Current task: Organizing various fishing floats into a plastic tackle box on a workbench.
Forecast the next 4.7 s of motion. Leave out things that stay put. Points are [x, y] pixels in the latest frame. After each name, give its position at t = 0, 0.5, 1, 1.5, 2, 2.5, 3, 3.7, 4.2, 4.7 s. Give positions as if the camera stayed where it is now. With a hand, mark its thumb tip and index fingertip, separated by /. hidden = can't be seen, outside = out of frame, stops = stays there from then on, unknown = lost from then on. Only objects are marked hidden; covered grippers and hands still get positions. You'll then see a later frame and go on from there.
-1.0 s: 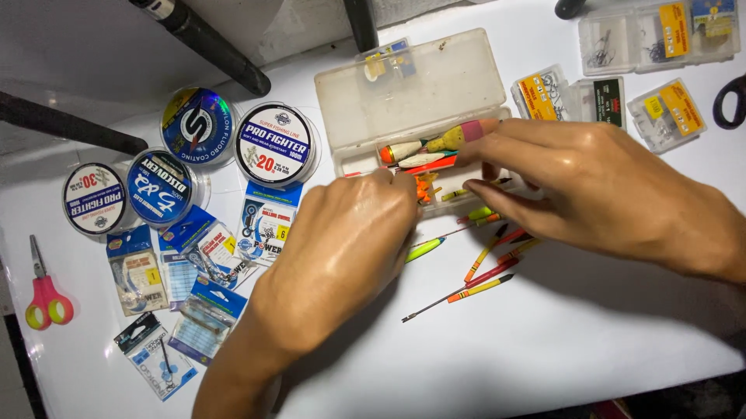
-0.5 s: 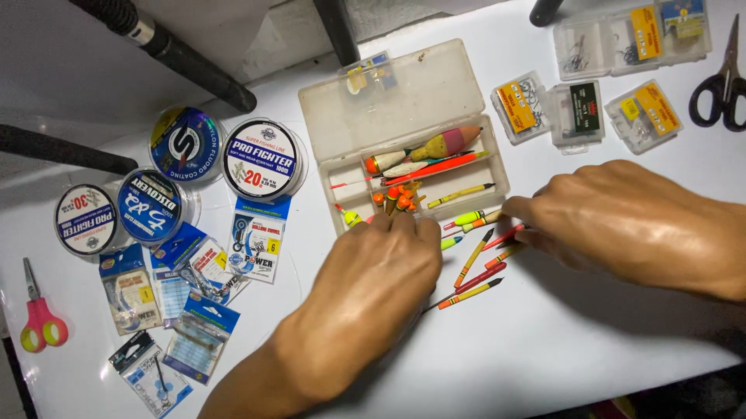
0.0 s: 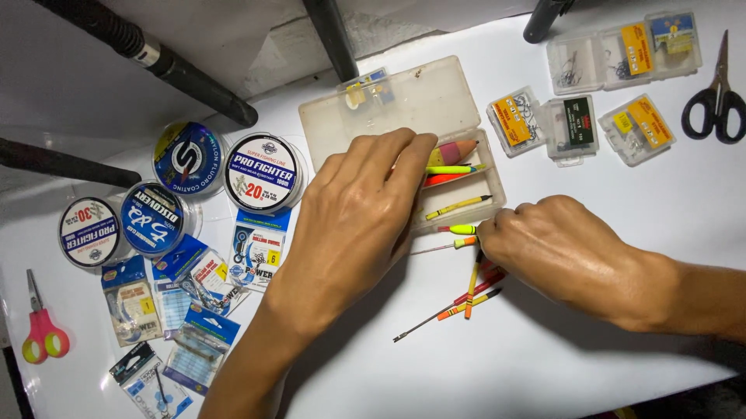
cream float with orange bands and thin stem: [465, 242] [407, 162] [412, 152] [424, 155] stops
short neon green float with black stripes: [463, 229] [463, 229] [463, 219] [468, 235] [520, 198] [457, 194] [440, 188] stops
yellow pencil float with orange tip: [472, 285] [472, 285] [472, 285] [474, 223] [476, 178] [462, 186] [451, 193] stops
red-handled hook remover with metal shaft: [458, 301] [458, 301] [458, 301] [458, 301] [458, 301] [458, 301] [482, 272] [439, 235] [411, 173] [411, 173]
yellow pencil float with orange tip: [470, 304] [470, 304] [470, 304] [470, 304] [470, 304] [470, 304] [470, 304] [470, 304] [470, 304] [469, 244]
red pencil float with black tip: [498, 246] [498, 246] [498, 246] [498, 246] [498, 246] [498, 246] [493, 242] [487, 256] [477, 240] [472, 217]
left hand: [403, 197]/[431, 140] [337, 222]/[355, 195] [385, 160]/[375, 152] [455, 287]/[460, 279] [437, 198]/[455, 175] [441, 205]/[431, 199] [449, 286]/[450, 287] [408, 254]/[415, 253] [468, 308]/[462, 311] [433, 257]/[436, 257]
right hand: [521, 237]/[510, 250] [475, 164]/[463, 140] [547, 236]/[515, 234] [517, 237]/[501, 235] [579, 208]/[590, 203] [498, 201]/[491, 177] [549, 243]/[535, 240] [531, 242]/[505, 234] [532, 238]/[509, 230] [509, 242]/[495, 241]

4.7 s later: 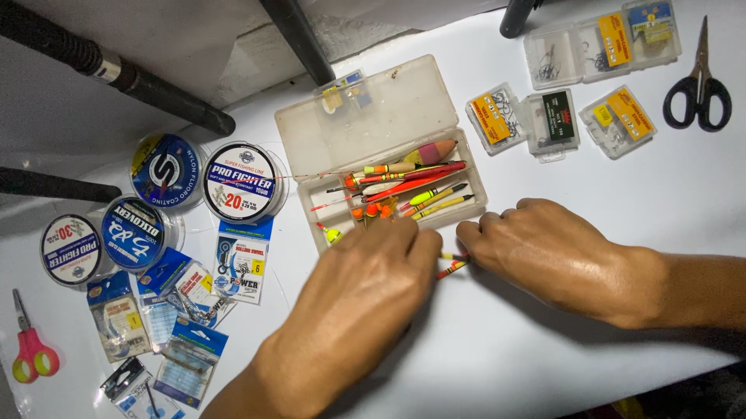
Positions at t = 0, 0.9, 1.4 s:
yellow pencil float with orange tip: [446, 255] [432, 206] [431, 211]
red pencil float with black tip: [453, 224] [432, 170] hidden
yellow pencil float with orange tip: [456, 267] [456, 267] [467, 279]
left hand: [415, 266]/[418, 266] [407, 207]/[414, 183] [429, 289]/[435, 287]
right hand: [497, 245]/[484, 244] [471, 211]/[460, 183] [519, 239]/[517, 239]

